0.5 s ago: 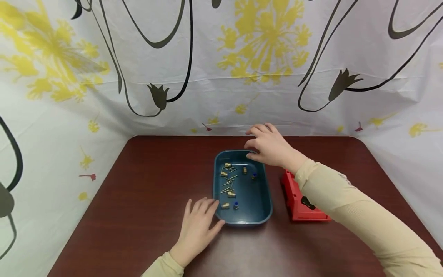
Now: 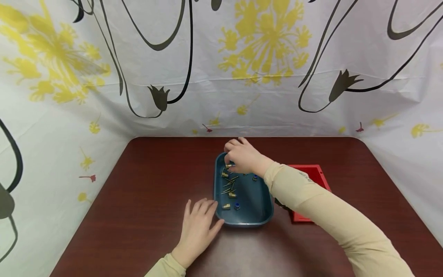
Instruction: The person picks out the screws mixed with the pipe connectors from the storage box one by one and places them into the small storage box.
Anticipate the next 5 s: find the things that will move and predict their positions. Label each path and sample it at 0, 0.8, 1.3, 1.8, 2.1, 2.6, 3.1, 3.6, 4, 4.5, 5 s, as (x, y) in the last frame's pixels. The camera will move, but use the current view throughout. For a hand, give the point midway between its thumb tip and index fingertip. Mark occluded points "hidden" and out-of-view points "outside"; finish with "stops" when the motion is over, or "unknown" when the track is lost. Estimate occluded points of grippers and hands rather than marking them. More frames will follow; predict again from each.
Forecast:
small brass screw: hidden hidden hidden hidden hidden hidden hidden hidden hidden (246, 164) (264, 157)
right hand: (232, 169) (234, 176) (237, 177) (235, 177) (234, 176) (234, 178) (235, 180) (237, 176) (241, 171) (256, 166) (274, 158)

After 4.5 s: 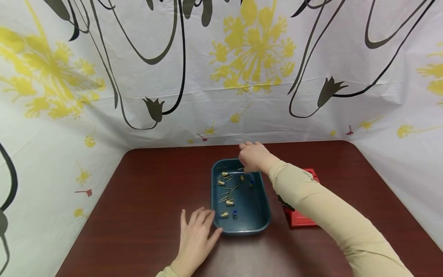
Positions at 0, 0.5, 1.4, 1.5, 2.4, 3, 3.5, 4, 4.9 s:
small brass screw: (241, 169) (257, 161) (291, 168) (292, 172) hidden hidden (299, 214) stops
right hand: (250, 171) (268, 162) (301, 170) (302, 173) (308, 192) (305, 197) (305, 187) (303, 170) (263, 165)

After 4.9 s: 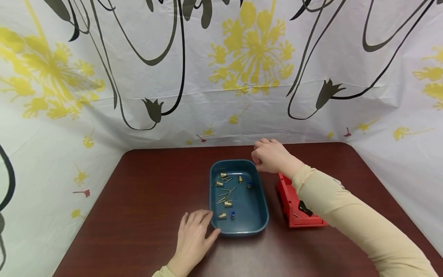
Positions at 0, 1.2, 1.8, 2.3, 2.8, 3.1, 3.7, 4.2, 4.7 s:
right hand: (262, 166) (225, 182) (225, 187) (227, 188) stops

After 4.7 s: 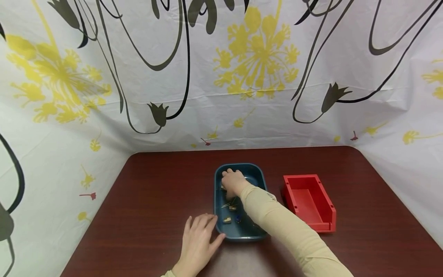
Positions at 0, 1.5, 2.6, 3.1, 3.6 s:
small brass screw: hidden (249, 175) (288, 170) (299, 179) (302, 193)
right hand: (232, 194) (258, 178) (298, 174) (309, 181) (312, 195)

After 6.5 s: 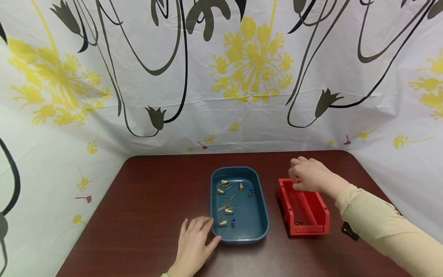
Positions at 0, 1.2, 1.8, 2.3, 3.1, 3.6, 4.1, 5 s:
right hand: (300, 186) (249, 177) (226, 192) (222, 199) (222, 206) (226, 206) (226, 206) (225, 203)

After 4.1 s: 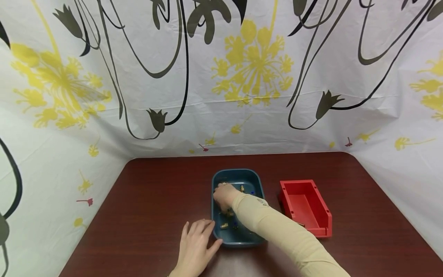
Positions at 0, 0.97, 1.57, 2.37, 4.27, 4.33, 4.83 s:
small brass screw: hidden hidden hidden (240, 182) (306, 193) (306, 195) (304, 209)
right hand: (227, 208) (226, 205) (231, 195) (251, 181) (313, 195) (313, 197) (311, 210)

